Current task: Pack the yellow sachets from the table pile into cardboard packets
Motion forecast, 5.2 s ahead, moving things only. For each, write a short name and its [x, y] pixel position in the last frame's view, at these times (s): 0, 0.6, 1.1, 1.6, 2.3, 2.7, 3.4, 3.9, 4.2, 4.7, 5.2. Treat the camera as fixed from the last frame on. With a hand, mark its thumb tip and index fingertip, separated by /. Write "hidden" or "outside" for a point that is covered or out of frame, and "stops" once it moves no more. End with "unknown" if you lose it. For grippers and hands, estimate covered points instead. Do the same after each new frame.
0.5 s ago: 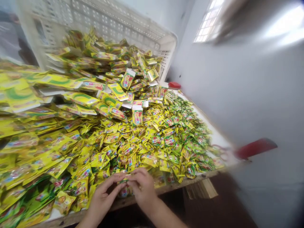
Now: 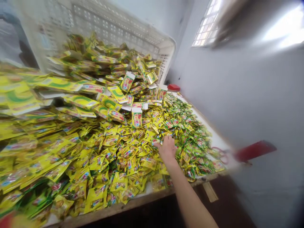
yellow cardboard packet: [137, 118] [137, 118] [137, 118] [137, 118] [140, 125] [128, 183] [124, 186] stops
small bunch of yellow and green sachets: [157, 142] [135, 168] [137, 177] [134, 175] [155, 167] [134, 170] [127, 180] [125, 181] hidden hidden hidden
right hand: [156, 140]/[161, 140] [138, 164]/[140, 162] [136, 180]/[137, 178] [133, 181]/[140, 178] [154, 171]/[152, 171] [136, 172]/[132, 166] [129, 179]/[129, 180] [129, 183]/[130, 185] [121, 199]/[128, 192] [133, 178]/[130, 176] [129, 177]/[125, 176]

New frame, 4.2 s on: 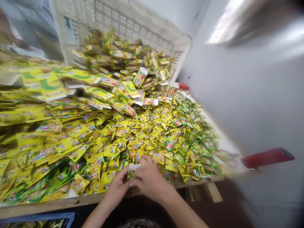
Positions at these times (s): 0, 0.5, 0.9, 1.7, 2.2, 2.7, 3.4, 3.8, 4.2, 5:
yellow cardboard packet: [128, 110] [128, 110] [128, 110] [128, 110] [128, 110] [128, 110] [128, 110] [126, 109] [134, 134] [140, 176]
small bunch of yellow and green sachets: hidden hidden hidden hidden [170, 144] [162, 156] [159, 159] [157, 169] [165, 149] [143, 167]
left hand: [137, 178]/[138, 168] [134, 174]/[135, 166] [132, 169]/[133, 163] [132, 177]/[136, 169] unknown
right hand: [131, 185]/[137, 180] [143, 168]/[140, 166] [139, 167]/[135, 165] [138, 173]/[136, 171] [171, 145]/[173, 142] [160, 156]/[164, 152] [161, 160]/[160, 161] [156, 169]/[155, 171] [165, 147]/[163, 148] [147, 165]/[143, 166]

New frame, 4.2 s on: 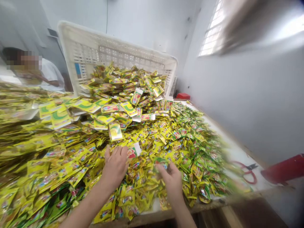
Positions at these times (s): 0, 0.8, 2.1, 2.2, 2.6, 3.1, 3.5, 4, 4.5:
yellow cardboard packet: [132, 152] [138, 200] hidden hidden hidden [134, 197] [142, 198] hidden hidden
small bunch of yellow and green sachets: [161, 166] [141, 189] hidden hidden hidden hidden hidden hidden hidden
small bunch of yellow and green sachets: hidden hidden hidden hidden hidden hidden hidden [186, 161] [141, 188]
left hand: [128, 161]/[130, 152] [143, 199]/[141, 184] unknown
right hand: [160, 164]/[159, 165] [144, 185]/[140, 187] unknown

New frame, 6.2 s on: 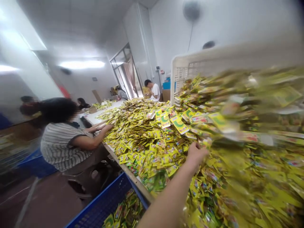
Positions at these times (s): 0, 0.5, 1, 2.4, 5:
yellow cardboard packet: [203, 146] [212, 176] [227, 227] outside hidden

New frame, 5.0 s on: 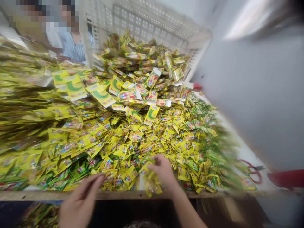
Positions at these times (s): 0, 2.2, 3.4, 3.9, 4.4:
yellow cardboard packet: [152, 115] [147, 182] [144, 174] [144, 184] [142, 172]
left hand: [105, 180]/[104, 173] [142, 178]/[143, 170] unknown
right hand: [147, 166]/[150, 162] [162, 170]/[157, 170] [146, 173]/[147, 172] [146, 184]/[146, 174] [145, 168]/[144, 164]

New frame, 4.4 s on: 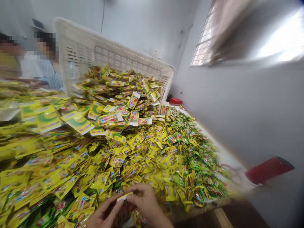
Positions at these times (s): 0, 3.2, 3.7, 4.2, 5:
handful of green sachets: hidden [194, 147] [142, 141] [137, 156] [137, 156]
green sachet: hidden hidden hidden [134, 204] [127, 196]
right hand: [126, 198]/[126, 193] [192, 149]/[197, 144] [134, 155]/[135, 136] [149, 178]/[145, 177] [130, 197]/[133, 193]

